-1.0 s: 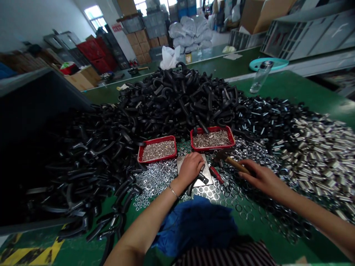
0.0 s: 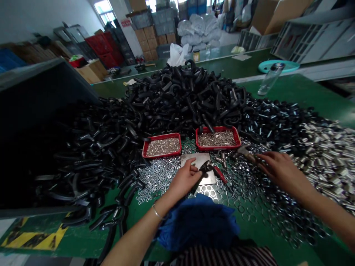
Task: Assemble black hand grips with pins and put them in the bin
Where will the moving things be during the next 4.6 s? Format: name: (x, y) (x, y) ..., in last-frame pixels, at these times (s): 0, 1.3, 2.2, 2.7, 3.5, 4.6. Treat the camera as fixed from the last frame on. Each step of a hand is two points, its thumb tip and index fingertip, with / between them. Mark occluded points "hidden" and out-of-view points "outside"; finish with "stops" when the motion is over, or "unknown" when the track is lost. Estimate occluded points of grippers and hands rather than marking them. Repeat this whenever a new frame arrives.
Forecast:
wooden-handled claw hammer: (255, 160) (260, 173) stops
black hand grip: (201, 172) (193, 170) (192, 174) (192, 174) (192, 174) (198, 172)
small red-handled tool: (220, 175) (204, 152) (222, 151) hidden hidden (221, 159)
left hand: (200, 173)/(197, 159) (195, 176)/(190, 165) (183, 162)/(183, 156) (157, 145)/(158, 145) (169, 163)/(172, 161) (194, 168)/(193, 168)
right hand: (259, 166)/(253, 155) (198, 155)/(202, 154) (223, 155)/(223, 148) (168, 147)/(169, 149) (169, 139)/(168, 140) (206, 166)/(207, 168)

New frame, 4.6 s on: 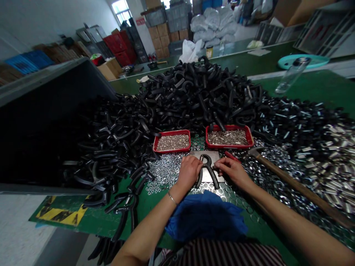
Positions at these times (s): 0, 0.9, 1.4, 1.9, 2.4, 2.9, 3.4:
wooden-handled claw hammer: (288, 180) (288, 180) (288, 180) (273, 167) (253, 170) (223, 160) (238, 163)
left hand: (203, 165)/(202, 165) (180, 148)/(183, 147) (172, 142)/(173, 142) (169, 139)/(171, 137) (179, 142)/(180, 141) (188, 159)/(190, 159) (203, 151)/(205, 155)
right hand: (216, 164)/(217, 166) (204, 166)/(204, 167) (205, 167)/(202, 168) (276, 176)/(284, 177) (260, 184)/(255, 168) (230, 173)/(220, 157) (238, 170)/(236, 152)

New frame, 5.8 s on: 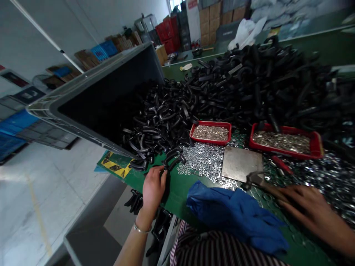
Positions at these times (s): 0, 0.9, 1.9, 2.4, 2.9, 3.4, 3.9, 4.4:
small metal spring assembly: hidden hidden hidden hidden (261, 160) (247, 164) (242, 168) (242, 169)
left hand: (165, 173)/(164, 170) (194, 166)/(194, 165) (211, 155)/(210, 155) (212, 156)/(208, 154) (220, 156)/(222, 154) (225, 156)/(229, 153) (244, 170)/(240, 166) (240, 171)/(240, 168)

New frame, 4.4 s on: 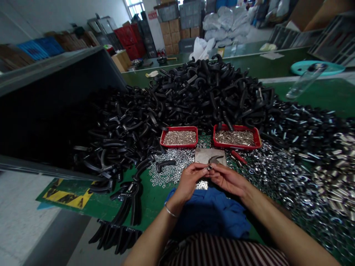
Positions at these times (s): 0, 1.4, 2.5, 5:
short black grip handle: (165, 164) (204, 169) (185, 164) (215, 150)
small metal spring assembly: (209, 168) (220, 168) (180, 153) (207, 136)
left hand: (208, 171)/(208, 168) (207, 176)/(206, 164) (190, 153)/(190, 156) (216, 131)/(217, 138)
right hand: (212, 166)/(211, 168) (225, 168)/(225, 164) (203, 159)/(203, 160) (206, 215)/(198, 213)

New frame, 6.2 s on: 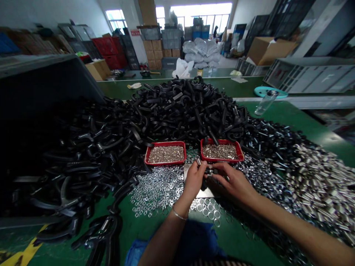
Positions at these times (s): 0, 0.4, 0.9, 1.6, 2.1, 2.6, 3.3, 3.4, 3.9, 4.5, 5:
wooden-handled claw hammer: hidden hidden hidden hidden hidden hidden (263, 194) (271, 202) (253, 211) (244, 193) (238, 185)
short black grip handle: (203, 175) (203, 174) (198, 175) (202, 176) (204, 178) (203, 178) (201, 180) (198, 181) (198, 181) (196, 180) (199, 183)
small metal spring assembly: (199, 161) (199, 161) (196, 159) (200, 161) (200, 161) (200, 161) (206, 174) stops
left hand: (206, 162)/(208, 166) (206, 162)/(207, 166) (203, 162)/(202, 167) (204, 164)/(204, 166) (203, 164)/(202, 167) (205, 165)/(203, 169) (211, 177)/(208, 173) (215, 168)/(213, 165) (211, 150)/(212, 152) (201, 170)/(199, 171) (207, 180)/(202, 171)
right hand: (215, 175)/(213, 168) (212, 173)/(213, 174) (207, 175)/(210, 178) (208, 176)/(208, 183) (208, 174)/(208, 179) (208, 179)/(208, 184) (259, 202)/(259, 197) (263, 208)/(262, 206) (247, 218)/(247, 217) (241, 201)/(240, 194) (239, 194)/(234, 183)

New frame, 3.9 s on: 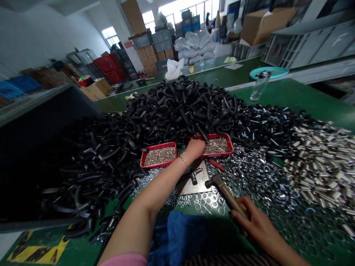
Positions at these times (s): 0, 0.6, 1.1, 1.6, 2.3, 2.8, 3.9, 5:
wooden-handled claw hammer: (232, 202) (224, 185) (217, 178) (212, 172) (226, 189) stops
short black grip handle: (189, 177) (188, 177) (191, 180) (190, 178) (191, 177) (193, 176) (199, 205) (200, 201)
small metal spring assembly: (198, 171) (198, 171) (199, 173) (199, 176) (203, 172) (202, 166) (195, 186) hidden
hooked black grip handle: hidden hidden hidden hidden (135, 142) (141, 148) (182, 201) (194, 197)
left hand: (200, 147)/(203, 148) (189, 167)/(188, 169) (196, 177)/(191, 168) (197, 187)/(188, 165) (131, 147)/(137, 145) (141, 150)/(141, 150) (183, 177)/(184, 179) (194, 192)/(196, 191)
right hand: (232, 210)/(235, 208) (225, 194)/(227, 187) (223, 186)/(220, 176) (218, 181)/(213, 167) (205, 175)/(199, 171) (198, 168)/(198, 165) (193, 182)/(198, 187) (190, 196)/(192, 197)

